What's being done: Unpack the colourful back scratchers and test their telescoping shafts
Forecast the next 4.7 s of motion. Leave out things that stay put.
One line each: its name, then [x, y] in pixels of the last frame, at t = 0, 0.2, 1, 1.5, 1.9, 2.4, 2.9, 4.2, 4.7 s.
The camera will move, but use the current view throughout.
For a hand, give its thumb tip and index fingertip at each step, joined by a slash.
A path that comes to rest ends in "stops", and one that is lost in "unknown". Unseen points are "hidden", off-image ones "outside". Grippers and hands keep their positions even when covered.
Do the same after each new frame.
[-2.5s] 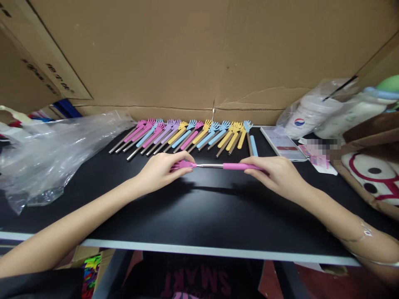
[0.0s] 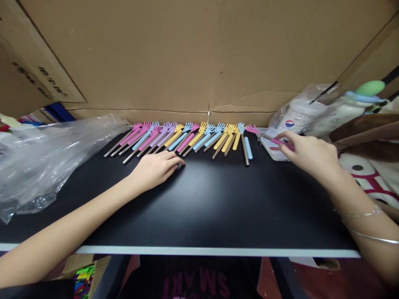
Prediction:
pink back scratcher: [269, 139] [266, 141] [258, 143] stops
blue back scratcher with metal shaft: [244, 145] [244, 145] [244, 145] [244, 145] [246, 151] [246, 154] [246, 150] [204, 172] [185, 149]
light blue handle sleeve: [248, 148] [248, 148] [248, 148] [248, 148] [252, 160] [253, 163] [254, 163] [241, 160] [249, 146]
left hand: [177, 165]/[182, 164] [177, 165]/[182, 164] [176, 164]/[182, 164] [177, 166]/[182, 163] [177, 166]/[182, 163] [176, 166]/[183, 161] [175, 163]/[181, 164] [186, 171]/[192, 169] [171, 152]/[171, 149]
right hand: [279, 144]/[280, 139] [276, 146]/[274, 142] [262, 155]/[259, 151] [249, 155]/[247, 151] [249, 159]/[249, 160] [250, 166]/[249, 159] [252, 167]/[247, 162] [245, 166]/[241, 165] [250, 151]/[243, 143]

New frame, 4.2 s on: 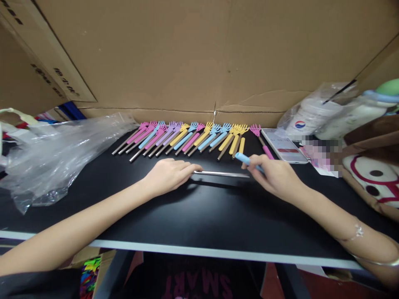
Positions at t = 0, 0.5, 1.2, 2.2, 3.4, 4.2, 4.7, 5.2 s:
blue back scratcher with metal shaft: [209, 173] [190, 149] [193, 153] [193, 156] [195, 158] stops
light blue handle sleeve: [248, 161] [256, 148] [243, 157] [239, 160] [238, 163] [237, 163] [238, 163] [238, 167]
left hand: [190, 171]/[197, 169] [176, 152]/[177, 148] [179, 155]/[180, 151] [180, 158]/[180, 155] [179, 159]/[186, 153] [182, 163]/[185, 160] [182, 161]/[188, 155] [182, 160]/[186, 155]
right hand: [251, 167]/[247, 167] [257, 152]/[250, 144] [237, 158]/[244, 162] [235, 161]/[237, 160] [235, 163]/[236, 161] [236, 163]/[236, 159] [235, 164]/[235, 161] [233, 170]/[233, 169]

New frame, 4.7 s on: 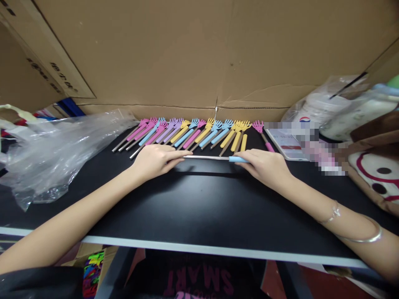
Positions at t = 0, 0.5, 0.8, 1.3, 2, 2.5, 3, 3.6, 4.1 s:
light blue handle sleeve: [241, 160] [240, 164] [244, 158] [242, 152] [241, 155] [242, 152] [241, 153] stops
left hand: [183, 158]/[189, 153] [183, 157]/[187, 153] [183, 156]/[187, 151] [179, 151]/[182, 146] [180, 153]/[182, 148] stops
right hand: [238, 161]/[237, 158] [235, 167]/[235, 166] [240, 158]/[240, 157] [246, 147]/[248, 151] [244, 148]/[245, 153] [244, 149]/[246, 147] [243, 152]/[250, 151] [244, 149]/[245, 154] [241, 154]/[244, 151]

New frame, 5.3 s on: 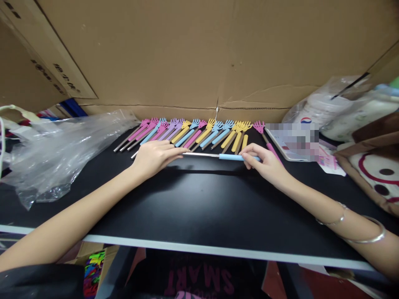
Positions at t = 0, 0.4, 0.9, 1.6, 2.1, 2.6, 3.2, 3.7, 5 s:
right hand: [241, 154]/[243, 157] [242, 155]/[241, 154] [241, 156]/[240, 155] [239, 159]/[239, 159] [238, 162]/[237, 159] [238, 161]/[236, 157] [242, 158]/[243, 150] [238, 161]/[235, 161] [238, 161]/[243, 161]

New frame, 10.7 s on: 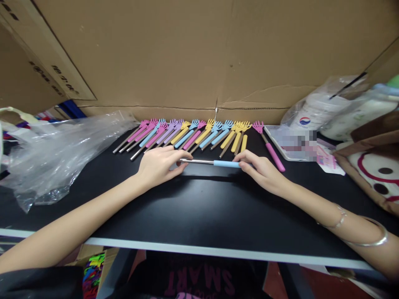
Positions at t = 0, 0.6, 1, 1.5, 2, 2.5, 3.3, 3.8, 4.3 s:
blue back scratcher with metal shaft: [196, 161] [198, 153] [197, 157] [198, 158] [199, 159] [199, 160] [197, 157] stops
light blue handle sleeve: [232, 164] [238, 155] [235, 160] [237, 160] [240, 160] [237, 162] [235, 158] stops
left hand: [185, 161]/[188, 158] [181, 153]/[181, 151] [183, 156]/[184, 154] [185, 158]/[187, 155] [186, 159]/[187, 158] [186, 160]/[188, 158] [185, 158]/[184, 156] [184, 159]/[183, 157] [186, 162]/[186, 159]
right hand: [239, 162]/[236, 164] [246, 153]/[243, 155] [242, 157]/[240, 160] [241, 158]/[240, 160] [239, 161]/[241, 161] [239, 159]/[241, 164] [242, 153]/[242, 158] [240, 157]/[242, 163] [240, 160]/[241, 160]

